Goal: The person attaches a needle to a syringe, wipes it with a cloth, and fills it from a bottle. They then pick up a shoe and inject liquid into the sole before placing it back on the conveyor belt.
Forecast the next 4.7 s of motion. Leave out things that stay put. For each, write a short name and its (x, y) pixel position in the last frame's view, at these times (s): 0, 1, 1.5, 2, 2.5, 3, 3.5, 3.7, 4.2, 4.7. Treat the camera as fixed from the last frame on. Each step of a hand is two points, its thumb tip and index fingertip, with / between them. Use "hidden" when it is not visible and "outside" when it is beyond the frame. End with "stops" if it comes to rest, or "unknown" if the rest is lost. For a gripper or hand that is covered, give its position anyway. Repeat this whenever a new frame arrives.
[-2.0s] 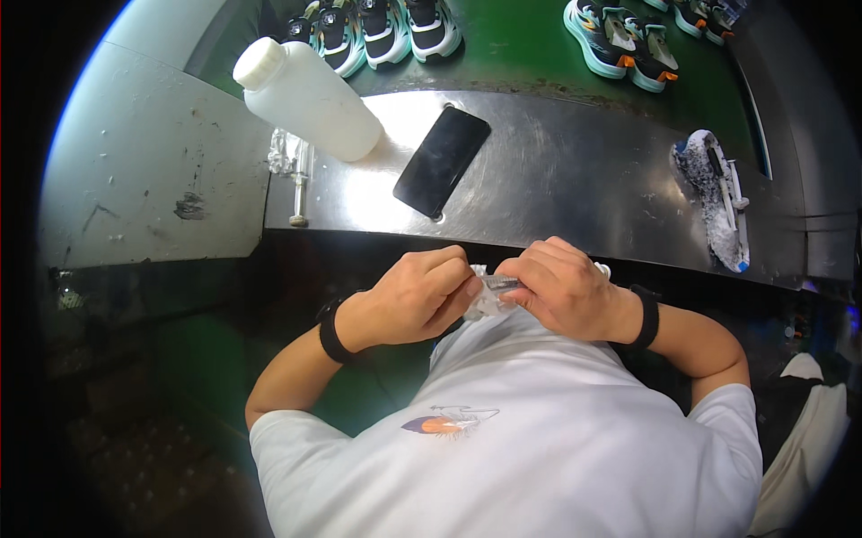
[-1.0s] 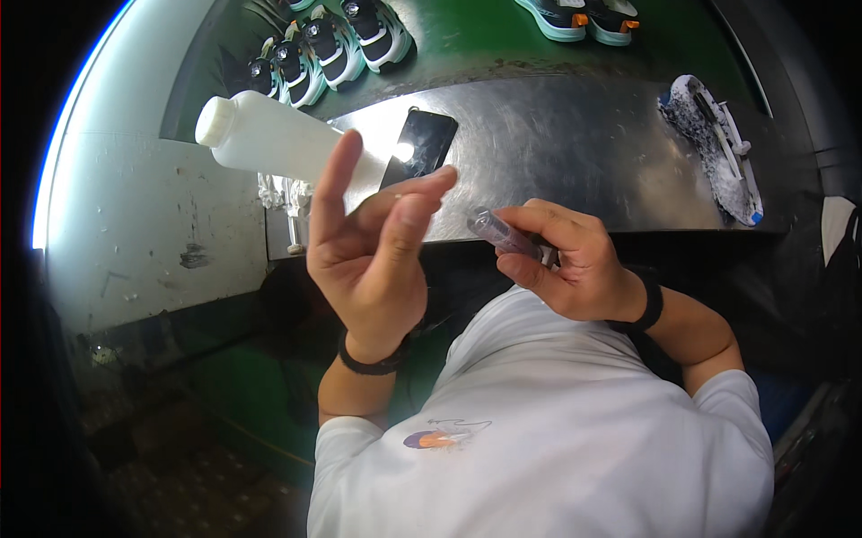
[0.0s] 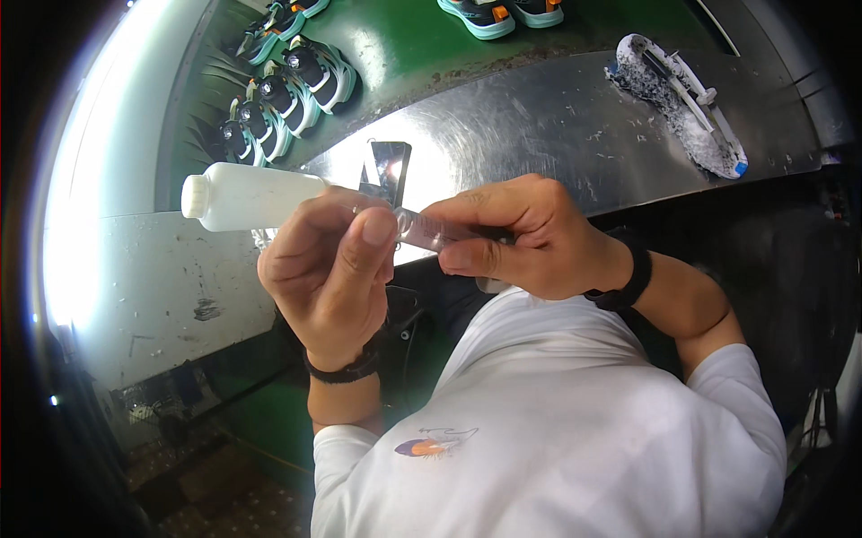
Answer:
clear plastic syringe: (442, 237) (463, 499) (543, 428) (708, 312) (754, 168) (695, 126) (676, 102) (686, 107) (702, 137) (716, 160)
needle with yellow hub: (399, 222) (396, 488) (493, 415) (698, 285) (753, 102) (708, 74) (682, 60) (689, 67) (703, 89) (716, 110)
black and mint sneaker: (478, 15) (478, 15) (478, 15) (478, 15) (478, 15) (478, 15) (478, 15) (478, 15) outside (559, 101)
left hand: (373, 215)/(373, 213) (401, 537)/(381, 458) (544, 485)/(553, 455) (738, 368)/(732, 321) (794, 188)/(779, 153) (716, 86)/(702, 100) (676, 58)/(668, 74) outside outside (515, 27)/(495, 26)
right hand: (447, 264)/(419, 233) (477, 502)/(410, 461) (538, 412)/(528, 444) (667, 288)/(676, 324) (716, 192)/(726, 196) (667, 179)/(694, 129) (664, 149)/(674, 95) (673, 157)/(684, 99) (680, 198)/(694, 131) (696, 218)/(708, 149)

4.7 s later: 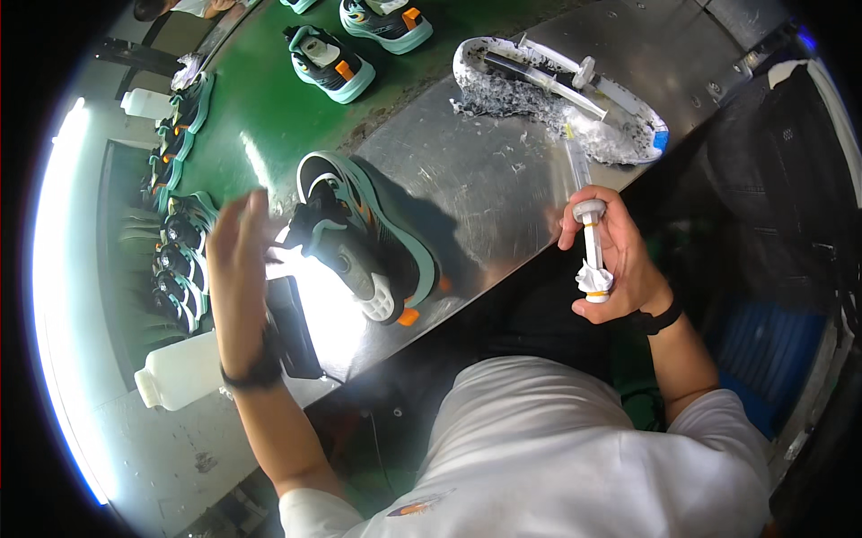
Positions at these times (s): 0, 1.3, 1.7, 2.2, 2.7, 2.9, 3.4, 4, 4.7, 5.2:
clear plastic syringe: (589, 210) (399, 326) (426, 330) (439, 322) (434, 308) (428, 300) (498, 340) (511, 301) (499, 320) (502, 331)
needle with yellow hub: (568, 130) (338, 267) (371, 271) (387, 288) (377, 273) (370, 263) (441, 319) (454, 304) (448, 313) (455, 316)
black and mint sneaker: (364, 239) (344, 310) (340, 297) (337, 287) (344, 286) (339, 282) (367, 325) (384, 364) (382, 373) (385, 374)
left hand: (265, 203)/(267, 192) (305, 358)/(304, 250) (316, 359)/(311, 248) (243, 305)/(282, 211) (238, 260)/(283, 194) (239, 252)/(287, 193) (223, 254)/(242, 221) (311, 326)/(309, 311) (353, 410)/(337, 401) (420, 446)/(406, 423)
right hand: (577, 305)/(572, 200) (455, 464)/(388, 393) (466, 457)/(413, 393) (489, 411)/(444, 349) (491, 393)/(437, 330) (487, 391)/(430, 328) (589, 378)/(513, 348) (595, 287)/(530, 286) (580, 311)/(517, 316) (577, 356)/(527, 328)

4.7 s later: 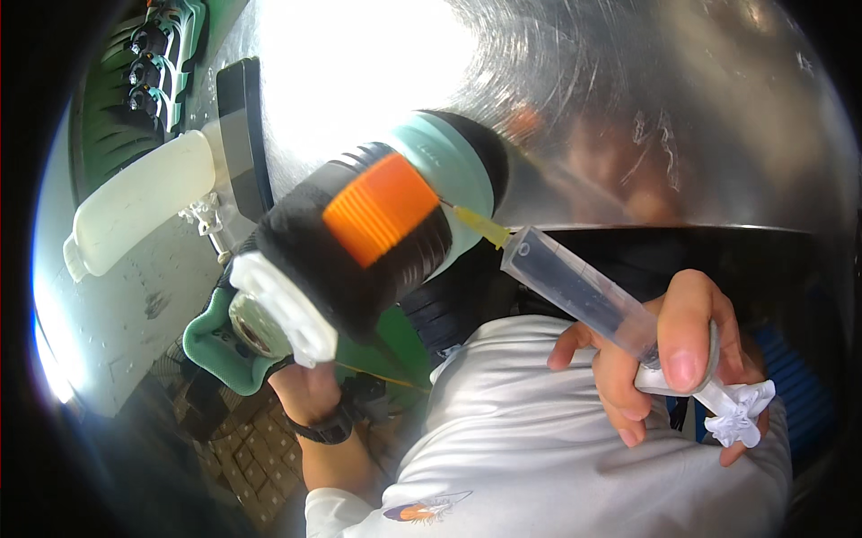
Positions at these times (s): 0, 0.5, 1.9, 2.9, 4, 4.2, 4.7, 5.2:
clear plastic syringe: (609, 315) (603, 347) (640, 485) (633, 475) hidden hidden hidden hidden
needle with yellow hub: (481, 226) (498, 251) (600, 409) (647, 380) hidden hidden hidden hidden
black and mint sneaker: (350, 249) (351, 246) (407, 229) (438, 145) outside outside stops
left hand: (282, 320)/(272, 290) (373, 393)/(366, 340) (515, 459)/(568, 316) (584, 471)/(701, 272) (133, 31)/(168, 9) unknown
right hand: (770, 435)/(672, 371) (694, 505)/(668, 408) outside outside unknown

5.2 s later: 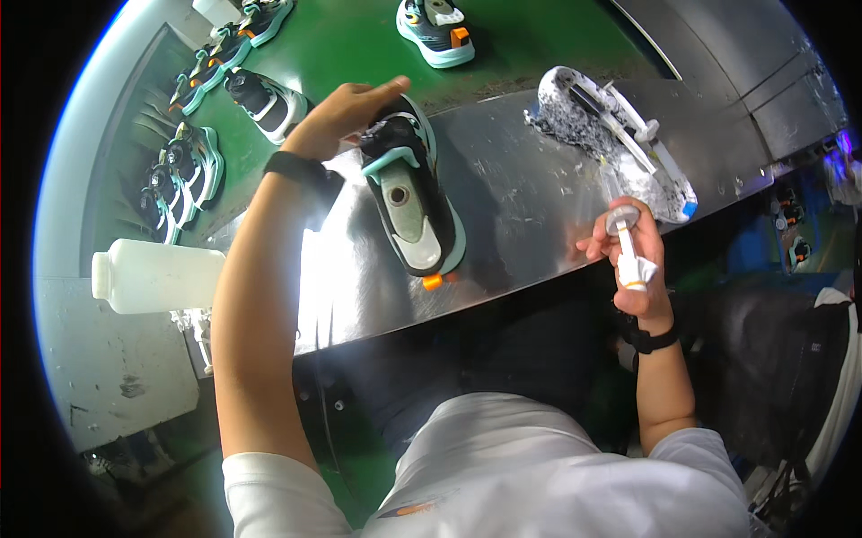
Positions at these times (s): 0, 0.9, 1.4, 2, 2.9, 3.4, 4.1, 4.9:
clear plastic syringe: (622, 222) (483, 295) (491, 291) (479, 279) (546, 296) (512, 287) (507, 302) (537, 367)
needle with yellow hub: (547, 150) (405, 208) (432, 237) (423, 237) (495, 274) (464, 264) (464, 276) (495, 346)
black and mint sneaker: (411, 188) (351, 237) (371, 216) (377, 229) (377, 296) (349, 310) (365, 313) (386, 315)
left hand: (404, 82)/(391, 106) (347, 282)/(382, 165) (281, 227)/(353, 130) (273, 161)/(343, 110) (274, 246)/(292, 226) (298, 327)/(291, 311) (381, 404)/(379, 372) (440, 401)/(421, 374)
right hand: (617, 296)/(612, 200) (545, 460)/(495, 364) (545, 401)/(512, 322) (544, 361)/(502, 290) (630, 312)/(574, 295) (592, 307)/(547, 284) (576, 325)/(537, 304) (598, 394)/(557, 371)

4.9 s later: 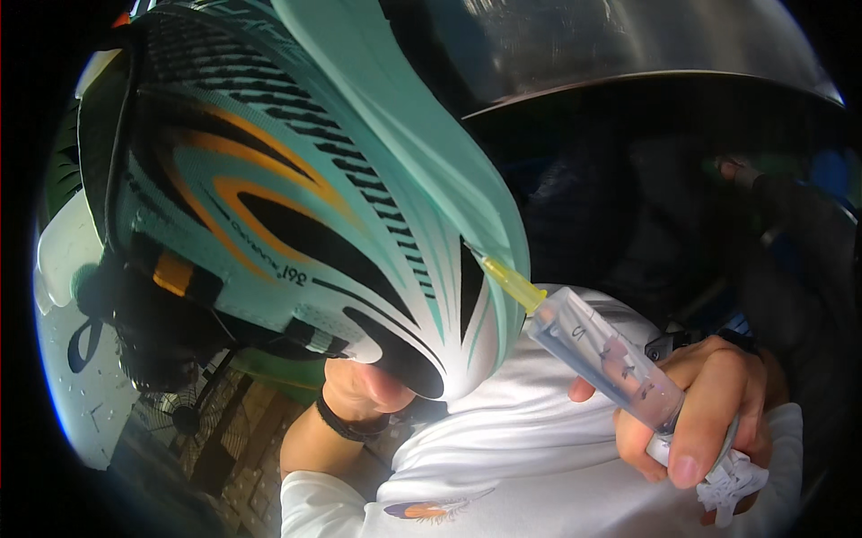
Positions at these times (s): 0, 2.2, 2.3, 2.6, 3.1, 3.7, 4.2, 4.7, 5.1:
clear plastic syringe: (626, 377) (685, 432) (684, 445) hidden hidden hidden hidden hidden hidden
needle with yellow hub: (513, 285) (722, 280) (722, 300) hidden hidden hidden hidden hidden hidden
black and mint sneaker: (303, 202) (350, 50) (346, 48) (333, 121) (258, 175) (285, 24) outside outside (314, 39)
right hand: (734, 509)/(685, 482) outside outside unknown

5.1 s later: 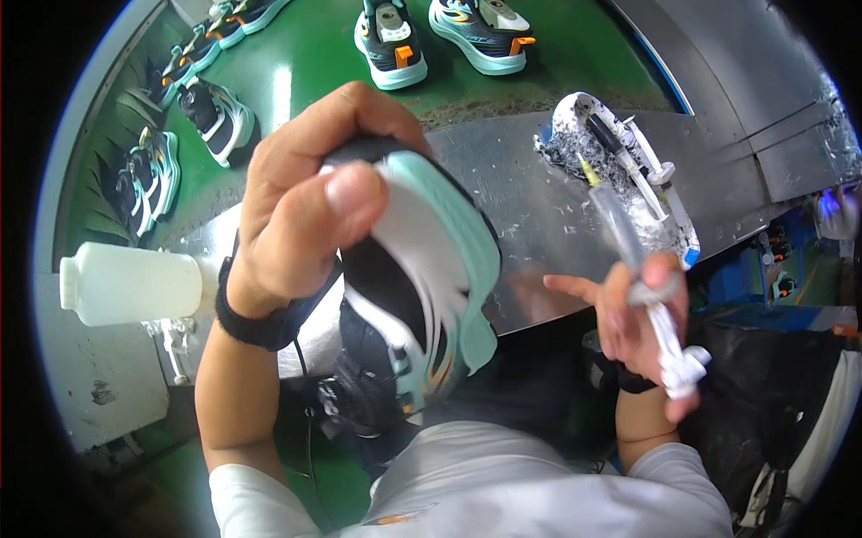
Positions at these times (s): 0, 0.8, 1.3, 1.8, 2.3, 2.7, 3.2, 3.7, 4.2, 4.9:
clear plastic syringe: (644, 273) (616, 189) (638, 216) (658, 286) (660, 277) (659, 281) (536, 424) (537, 412) (515, 370) (486, 341)
needle with yellow hub: (589, 172) (606, 133) (634, 138) (656, 209) (660, 203) (649, 211) (433, 308) (434, 283) (447, 290) (425, 291)
black and mint sneaker: (411, 282) (255, 95) (255, 95) (255, 95) (255, 95) (255, 95) (255, 95) (255, 95) hidden hidden
black and mint sneaker: (391, 44) (391, 44) (364, 51) (349, 168) (396, 225) (395, 229) (361, 303) (384, 297) (372, 271) (349, 276)
left hand: (357, 174)/(412, 154) outside outside (352, 76)/(335, 46) (407, 86)/(397, 96) (448, 91)/(434, 92) (323, 414)/(367, 263) (351, 416)/(404, 257) (276, 322)/(365, 172) (250, 184)/(339, 125)
right hand: (673, 416)/(659, 273) (596, 278)/(609, 181) (615, 327)/(627, 210) (634, 382)/(643, 261) (627, 369)/(645, 258) (642, 379)/(644, 264) outside/(573, 524) outside (560, 498)/(547, 444) (552, 440)/(520, 374)

